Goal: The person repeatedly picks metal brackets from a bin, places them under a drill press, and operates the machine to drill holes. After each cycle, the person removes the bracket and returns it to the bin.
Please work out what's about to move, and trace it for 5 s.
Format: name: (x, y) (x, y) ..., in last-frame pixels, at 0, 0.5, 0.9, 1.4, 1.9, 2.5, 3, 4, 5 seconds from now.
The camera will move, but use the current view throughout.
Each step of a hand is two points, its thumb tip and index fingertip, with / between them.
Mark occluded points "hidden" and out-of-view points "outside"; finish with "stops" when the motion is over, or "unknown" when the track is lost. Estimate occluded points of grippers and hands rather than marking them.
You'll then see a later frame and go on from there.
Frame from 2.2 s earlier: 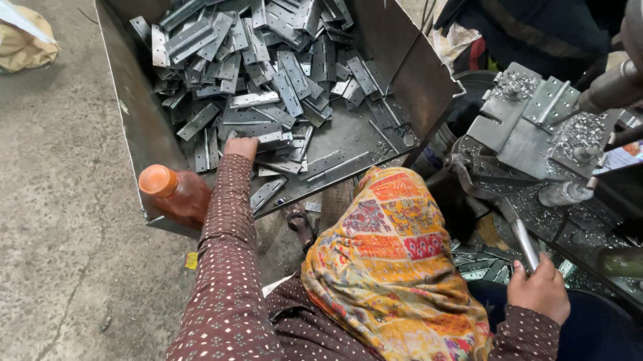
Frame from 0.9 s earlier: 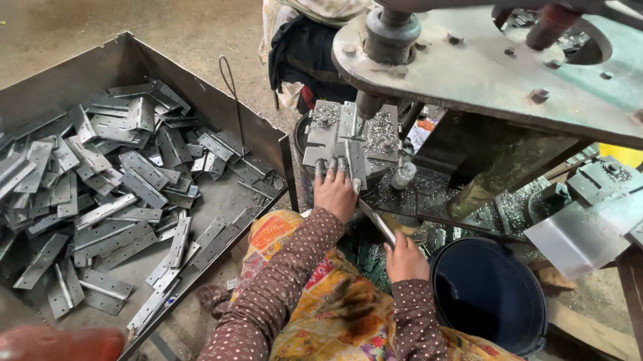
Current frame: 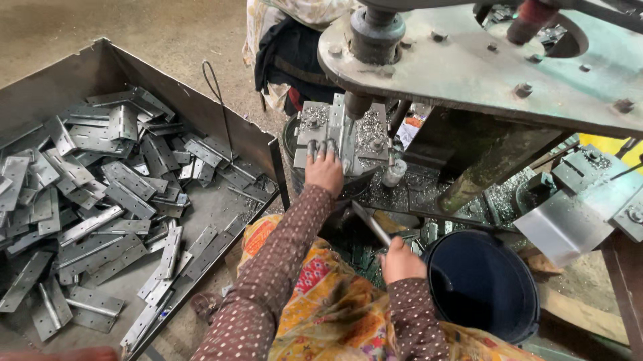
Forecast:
drill press lever handle: (373, 225) (370, 226) (363, 231) (365, 230) (377, 225) (374, 229) (370, 225) (369, 225) (371, 240)
steel hinge bracket: (341, 143) (337, 137) (337, 126) (340, 116) (348, 177) (327, 152) (340, 147) (338, 137) (337, 121)
left hand: (336, 165)/(334, 158) (335, 158)/(332, 154) (336, 157)/(333, 153) (337, 141)/(335, 140) (344, 200)/(342, 190) (319, 161)/(316, 145) (339, 171)/(332, 162) (334, 161)/(332, 158) (327, 169)/(325, 162)
right hand: (381, 257)/(397, 249) (381, 254)/(396, 245) (365, 278)/(385, 259) (368, 279)/(384, 253) (379, 248)/(395, 234) (379, 249)/(394, 234) (380, 252)/(396, 235) (382, 260)/(395, 246) (374, 281)/(389, 253)

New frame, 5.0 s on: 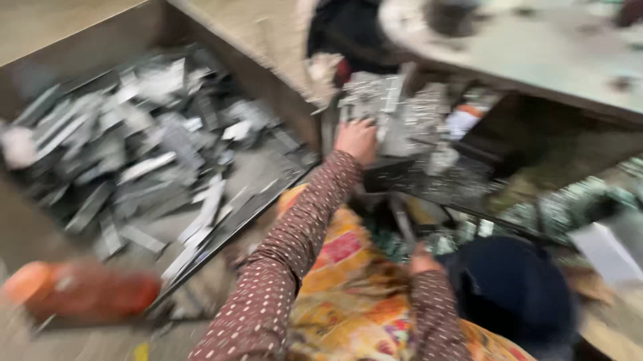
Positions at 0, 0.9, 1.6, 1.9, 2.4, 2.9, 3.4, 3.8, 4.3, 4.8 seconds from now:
drill press lever handle: (404, 223) (416, 215) (409, 211) (408, 212) (408, 211) (404, 213) (397, 218) (397, 219) (412, 212) (410, 210)
steel hinge bracket: (210, 204) (211, 192) (388, 144) (390, 130) (390, 128) (388, 113) (389, 106) (393, 95) (396, 152) (364, 129)
left hand: (373, 143)/(371, 136) (224, 203)/(224, 197) (386, 168)/(377, 151) (387, 154)/(379, 141) (385, 150)/(378, 145) (380, 138)/(378, 131) (380, 131)/(377, 130) (382, 123)/(378, 124) (384, 177)/(385, 167) (389, 132)/(392, 120)
right hand: (401, 263)/(421, 239) (414, 238)/(433, 228) (413, 239)/(428, 231) (412, 242)/(428, 236) (414, 245)/(433, 239) (405, 249)/(427, 238) (395, 256)/(420, 241) (401, 260)/(415, 243) (413, 237)/(429, 235) (413, 236)/(427, 235)

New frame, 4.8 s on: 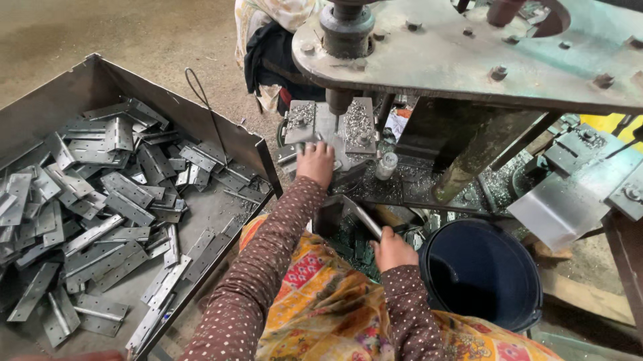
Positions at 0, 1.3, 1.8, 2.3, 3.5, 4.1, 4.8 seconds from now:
drill press lever handle: (366, 220) (365, 219) (365, 217) (363, 216) (379, 218) (369, 222) (365, 224)
steel hinge bracket: (303, 153) (324, 139) (327, 134) (324, 123) (323, 116) (323, 116) (326, 106)
steel hinge bracket: (166, 282) (166, 282) (166, 282) (166, 282) (163, 283) (267, 158) (330, 145)
left hand: (329, 151)/(329, 140) (324, 159)/(321, 155) (328, 155)/(323, 151) (322, 151)/(319, 151) (158, 289)/(162, 277) (248, 161)/(247, 147) (333, 167)/(325, 159)
right hand: (374, 244)/(386, 239) (380, 254)/(392, 243) (373, 250)/(391, 238) (372, 247)/(390, 236) (380, 236)/(392, 223) (378, 242)/(389, 227) (382, 265)/(394, 233)

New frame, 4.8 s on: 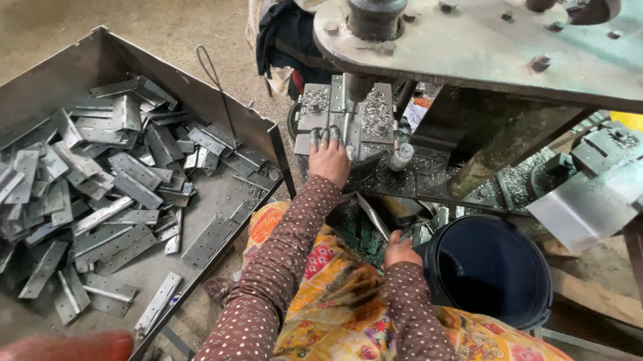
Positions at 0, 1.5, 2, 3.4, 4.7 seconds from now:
steel hinge bracket: (344, 135) (341, 112) (339, 107) (315, 138) (337, 128)
left hand: (346, 158)/(338, 149) (339, 139)/(336, 137) (336, 134)/(333, 132) (321, 160)/(311, 141) (334, 150)/(331, 145)
right hand: (388, 260)/(402, 229) (386, 243)/(396, 232) (380, 251)/(397, 232) (379, 234)/(392, 223) (370, 264)/(390, 247)

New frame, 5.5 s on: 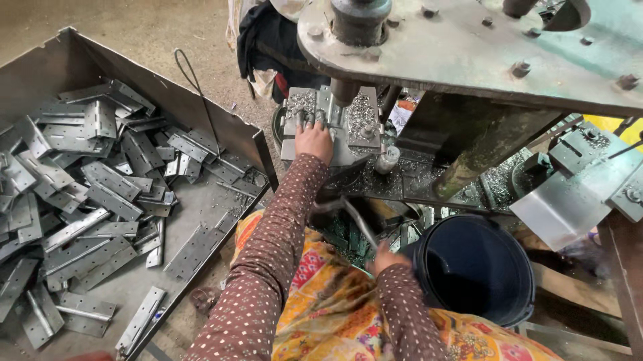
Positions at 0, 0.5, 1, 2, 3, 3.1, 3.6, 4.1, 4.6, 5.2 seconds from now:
drill press lever handle: (361, 224) (376, 211) (377, 212) (372, 219) (361, 222) (364, 218) (360, 220) (359, 223) (360, 224) (368, 216)
steel hinge bracket: (330, 108) (330, 102) (330, 102) (330, 102) (332, 95) (332, 99) hidden hidden hidden hidden
steel hinge bracket: (190, 252) (190, 252) (196, 240) (321, 147) (331, 136) (331, 140) (325, 129) (328, 121) (331, 110) (338, 162)
left hand: (326, 135)/(323, 132) (215, 204)/(206, 190) (204, 255)/(204, 246) (308, 177)/(306, 153) (330, 167)/(324, 164) (328, 161)/(324, 155) (325, 153)/(322, 149) (326, 144)/(322, 143) (327, 131)/(323, 133) (334, 172)/(333, 170)
right hand: (368, 265)/(387, 248) (378, 234)/(391, 215) (381, 231)/(392, 211) (377, 238)/(387, 221) (368, 263)/(385, 246) (374, 255)/(392, 239) (374, 254)/(387, 241) (364, 261)/(383, 240) (368, 264)/(385, 237) (375, 237)/(387, 220)

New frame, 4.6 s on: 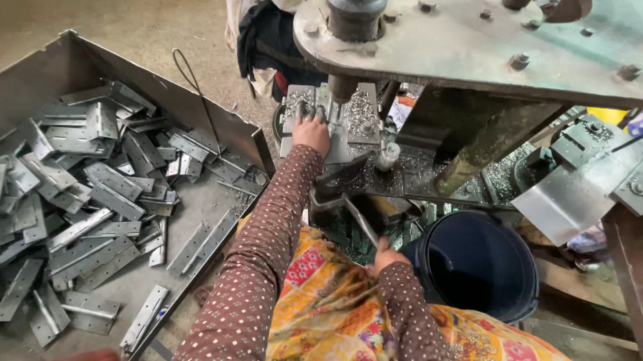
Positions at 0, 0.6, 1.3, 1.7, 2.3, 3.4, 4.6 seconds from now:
drill press lever handle: (362, 222) (369, 214) (370, 217) (362, 219) (361, 220) (363, 213) (375, 207)
steel hinge bracket: (330, 108) (341, 162) (320, 152) (328, 129) (328, 119) (328, 103) (323, 99)
steel hinge bracket: (145, 318) (145, 318) (145, 318) (145, 318) (145, 318) (145, 318) (158, 266)
left hand: (326, 129)/(322, 132) (334, 170)/(333, 168) (327, 183)/(312, 161) (330, 152)/(323, 145) (324, 142)/(321, 137) (326, 134)/(325, 132) (184, 267)/(177, 254)
right hand: (370, 262)/(387, 234) (376, 235)/(388, 217) (374, 236)/(388, 220) (371, 264)/(390, 239) (374, 253)/(387, 237) (371, 261)/(393, 232) (379, 226)/(392, 204)

